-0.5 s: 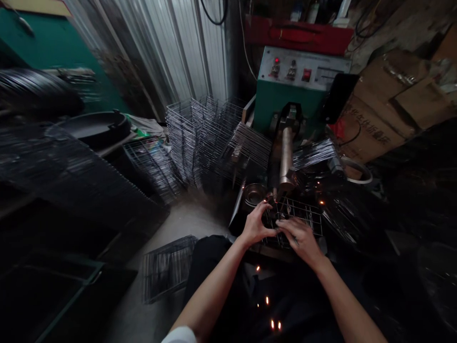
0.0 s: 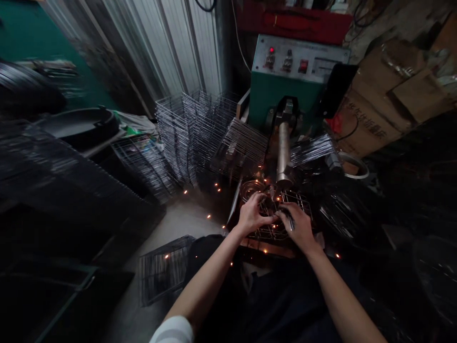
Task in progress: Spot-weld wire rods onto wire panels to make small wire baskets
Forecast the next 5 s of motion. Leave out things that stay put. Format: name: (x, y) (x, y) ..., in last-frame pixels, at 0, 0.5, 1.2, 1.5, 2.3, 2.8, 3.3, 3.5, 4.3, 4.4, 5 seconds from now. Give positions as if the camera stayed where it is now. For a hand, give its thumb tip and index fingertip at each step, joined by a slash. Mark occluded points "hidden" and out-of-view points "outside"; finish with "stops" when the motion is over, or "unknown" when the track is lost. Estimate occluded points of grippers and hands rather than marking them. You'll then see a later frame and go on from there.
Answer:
small wire basket: (281, 215) (276, 203) (271, 206) (262, 212) (280, 238) (280, 240) (285, 238) (290, 231) (294, 220) (294, 220) (287, 211)
short wire rods: (288, 220) (287, 206) (307, 225) (301, 227) (290, 268) (306, 262) (286, 237) hidden hidden hidden (285, 217)
left hand: (274, 214)/(268, 195) (271, 206)/(267, 186) (252, 224)/(242, 201) (242, 232)/(232, 203) (270, 246)/(266, 219) (272, 243)/(267, 218) (276, 244)/(271, 219) (276, 242)/(270, 217) (277, 230)/(271, 207) (277, 229)/(270, 207) (275, 216)/(268, 196)
right hand: (279, 211)/(276, 207) (278, 201)/(279, 204) (300, 224)/(302, 220) (300, 236)/(302, 235) (289, 273)/(292, 277) (304, 262)/(303, 260) (284, 241)/(277, 237) (287, 240)/(272, 228) (283, 228)/(270, 220) (283, 227)/(270, 220) (278, 211)/(274, 209)

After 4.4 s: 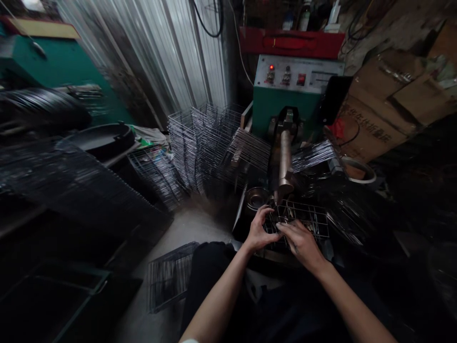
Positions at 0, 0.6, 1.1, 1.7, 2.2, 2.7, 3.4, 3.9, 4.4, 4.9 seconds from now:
small wire basket: (298, 225) (291, 216) (285, 214) (283, 207) (281, 210) (264, 216) (290, 244) (299, 234) (297, 224) (297, 224)
short wire rods: hidden (289, 222) (291, 220) (298, 223) (305, 225) (307, 237) (295, 253) hidden hidden hidden
left hand: (281, 235)/(274, 212) (279, 222)/(272, 201) (276, 218)/(272, 198) (276, 211)/(271, 192) (260, 230)/(253, 209) (245, 238)/(234, 213) (276, 253)/(272, 227) (283, 246)/(276, 222) (281, 234)/(274, 213) (280, 233)/(274, 213)
right hand: (287, 232)/(274, 225) (282, 216)/(278, 214) (283, 214)/(283, 216) (284, 206)/(281, 209) (304, 226)/(302, 226) (301, 240)/(306, 240) (304, 257)/(293, 252) (295, 248)/(281, 234) (289, 234)/(275, 222) (288, 232)/(274, 222)

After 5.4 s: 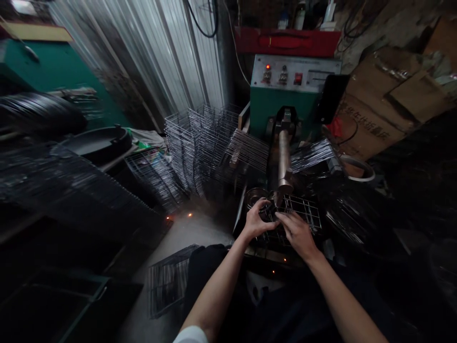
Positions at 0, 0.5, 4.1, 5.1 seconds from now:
small wire basket: (288, 219) (285, 214) (290, 228) (275, 233)
short wire rods: hidden hidden (427, 321) (290, 241)
left hand: (278, 222)/(271, 204) (276, 216)/(270, 198) (275, 245)/(266, 213) (253, 258)/(244, 218)
right hand: (286, 222)/(273, 213) (288, 215)/(282, 210) (408, 301)/(406, 310) (293, 248)/(280, 240)

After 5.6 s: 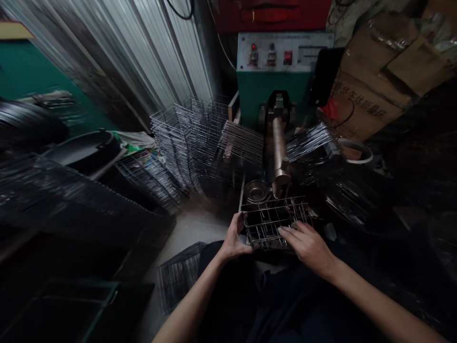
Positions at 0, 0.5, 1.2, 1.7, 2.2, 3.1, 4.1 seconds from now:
small wire basket: (275, 222) (276, 214) (272, 203) (271, 195) (275, 205) (286, 221) (280, 209)
short wire rods: (288, 230) (288, 222) (290, 214) (290, 200) (306, 232) (289, 237) (288, 223)
left hand: (255, 249)/(243, 212) (259, 239)/(247, 205) (258, 220)/(247, 193) (257, 210)/(248, 185) (258, 229)/(250, 199) (276, 235)/(269, 203) (273, 215)/(265, 189)
right hand: (292, 236)/(279, 229) (289, 227)/(279, 221) (282, 206)/(284, 208) (286, 195)/(283, 198) (304, 233)/(308, 235) (295, 235)/(280, 227) (286, 214)/(281, 212)

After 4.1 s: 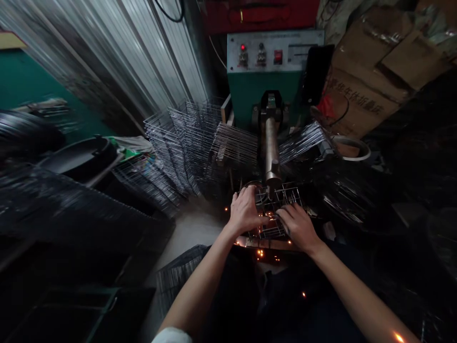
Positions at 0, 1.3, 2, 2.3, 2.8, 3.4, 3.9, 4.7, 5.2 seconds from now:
small wire basket: (275, 211) hidden (281, 224) (280, 217) (277, 214) (271, 202) (265, 200) (265, 227) (274, 233)
short wire rods: (283, 225) (308, 233) (285, 242) (285, 235) (291, 243) (283, 206) (287, 222) (300, 273) (277, 243)
right hand: (280, 216)/(276, 214) (307, 233)/(312, 232) (289, 241)/(274, 233) (289, 233)/(274, 225) (284, 220)/(273, 217) (278, 200)/(278, 200) (322, 210)/(321, 204) (287, 280)/(275, 273) (277, 244)/(269, 237)

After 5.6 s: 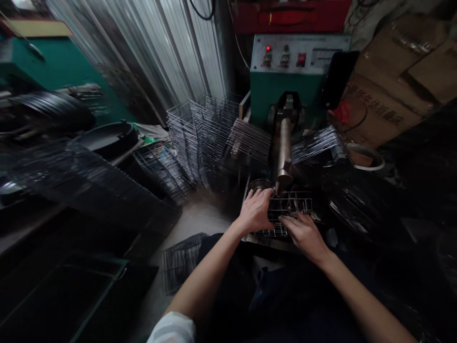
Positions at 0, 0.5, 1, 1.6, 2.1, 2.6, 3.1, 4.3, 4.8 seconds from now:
small wire basket: (283, 213) (283, 211) (278, 198) (277, 195) (287, 194) (288, 195) (277, 215) hidden hidden
left hand: (274, 226)/(274, 194) (273, 218)/(273, 188) (274, 202)/(271, 172) (262, 172)/(262, 171) (267, 220)/(264, 222) (276, 195)/(273, 202) (251, 233)/(254, 227) (188, 251)/(181, 252) (190, 246)/(184, 246)
right hand: (290, 226)/(278, 219) (287, 217)/(278, 213) (285, 199)/(286, 199) (289, 170)/(287, 171) (306, 178)/(307, 180) (307, 176)/(311, 181) (304, 194)/(304, 193) unknown

